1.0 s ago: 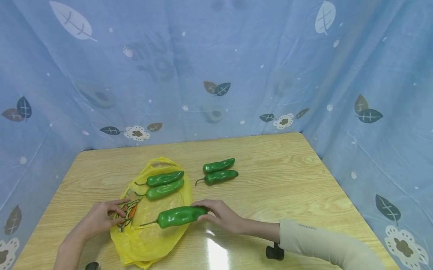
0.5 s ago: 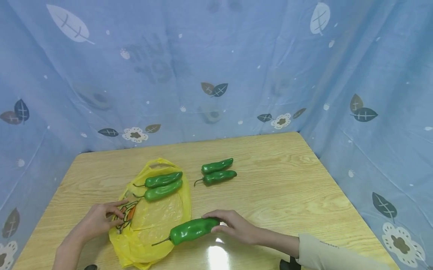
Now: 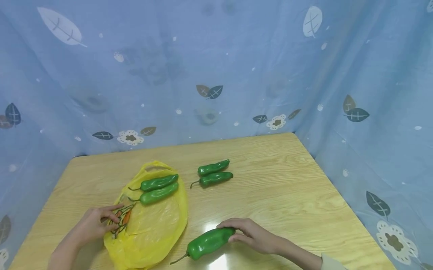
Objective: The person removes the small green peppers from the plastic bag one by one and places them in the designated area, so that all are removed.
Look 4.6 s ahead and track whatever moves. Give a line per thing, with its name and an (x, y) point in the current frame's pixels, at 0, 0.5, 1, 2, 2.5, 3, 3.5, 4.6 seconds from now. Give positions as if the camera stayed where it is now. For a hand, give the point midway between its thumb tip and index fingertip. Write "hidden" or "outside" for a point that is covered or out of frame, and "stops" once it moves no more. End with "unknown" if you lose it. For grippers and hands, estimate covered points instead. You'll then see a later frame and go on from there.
green pepper: (210, 242) (222, 242) (224, 231) (220, 199) (218, 196) (218, 196) stops
right hand: (223, 235) (233, 234) (238, 225) (234, 198) (232, 194) (232, 195) (232, 186) (227, 196)

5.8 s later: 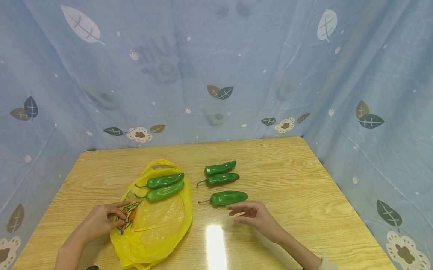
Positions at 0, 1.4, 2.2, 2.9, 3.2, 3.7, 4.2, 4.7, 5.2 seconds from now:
right hand: (233, 215) (188, 197) (176, 180) (178, 177) (178, 183) (173, 189) (166, 192) (166, 193) (169, 189)

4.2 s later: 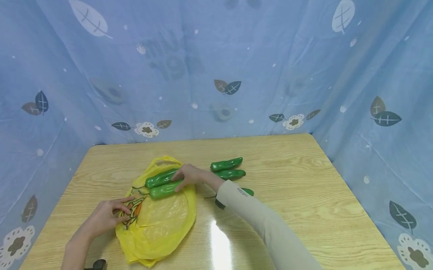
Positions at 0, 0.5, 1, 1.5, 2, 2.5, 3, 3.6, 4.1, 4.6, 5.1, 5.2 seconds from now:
light green pepper: (168, 191) (167, 191) (168, 188) (179, 191) (191, 199) (206, 222) (231, 235) (268, 223) (281, 218) (288, 204) (290, 187) (290, 183)
right hand: (173, 187) (172, 189) (175, 185) (187, 188) (200, 197) (216, 219) (241, 230) (277, 218) (290, 214) (297, 203) (297, 186) (297, 183)

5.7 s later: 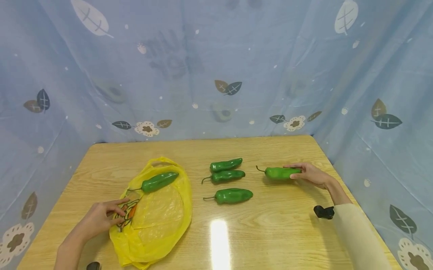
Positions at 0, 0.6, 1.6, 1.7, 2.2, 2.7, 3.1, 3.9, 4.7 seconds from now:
light green pepper: (282, 173) (275, 164) (266, 157) stops
right hand: (290, 172) (281, 163) (272, 155) (272, 154) (276, 142) (267, 151) (260, 165) (245, 208) (223, 213)

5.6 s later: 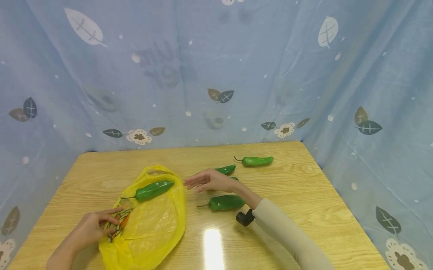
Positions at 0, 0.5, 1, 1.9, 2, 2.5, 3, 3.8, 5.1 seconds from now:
dark green pepper: (154, 191) (154, 191) (152, 189) (150, 190) (151, 189) (157, 193) (169, 216) (206, 239) (262, 230)
right hand: (190, 187) (169, 184) (162, 185) (159, 187) (159, 186) (168, 190) (182, 211) (219, 233) (274, 225)

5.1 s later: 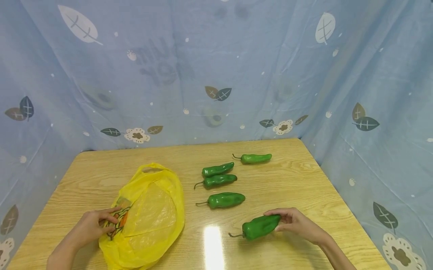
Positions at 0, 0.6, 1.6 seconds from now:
dark green pepper: (260, 227) (272, 211) (272, 184)
right hand: (272, 222) (283, 210) (281, 185)

